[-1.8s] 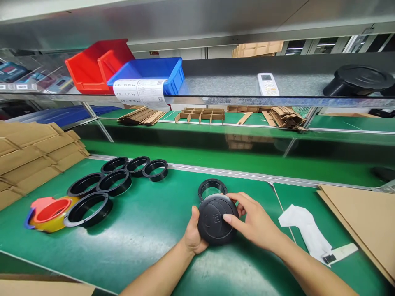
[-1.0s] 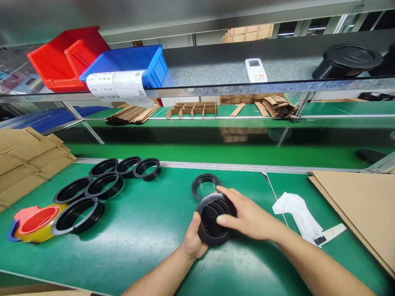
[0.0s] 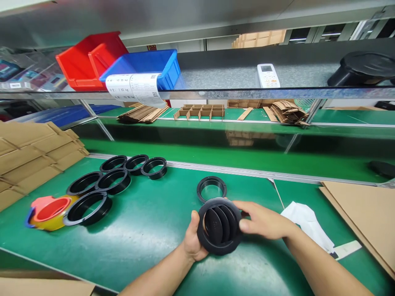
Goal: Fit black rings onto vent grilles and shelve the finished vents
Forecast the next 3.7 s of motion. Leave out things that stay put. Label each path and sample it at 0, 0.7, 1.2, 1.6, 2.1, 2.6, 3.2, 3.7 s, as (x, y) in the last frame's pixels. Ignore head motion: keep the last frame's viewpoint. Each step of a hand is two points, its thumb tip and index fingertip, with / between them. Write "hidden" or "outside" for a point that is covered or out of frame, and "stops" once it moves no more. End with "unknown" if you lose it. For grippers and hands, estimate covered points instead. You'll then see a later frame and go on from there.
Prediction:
round black vent grille: (220, 226) (226, 231) (228, 219) (228, 218) (228, 218) (231, 221) (233, 206) (221, 196)
left hand: (195, 210)/(224, 204) (240, 268)/(227, 212) (235, 247)/(209, 199) (236, 247)/(210, 198) (236, 245)/(211, 198) (238, 253)/(213, 200) (203, 203)/(192, 179) (208, 213)/(205, 186)
right hand: (232, 231)/(219, 209) (233, 225)/(219, 199) (239, 211)/(224, 201) (235, 198)/(223, 197) (234, 194)/(223, 200) (232, 195)/(225, 202) (242, 187)/(234, 186) (222, 217)/(213, 202)

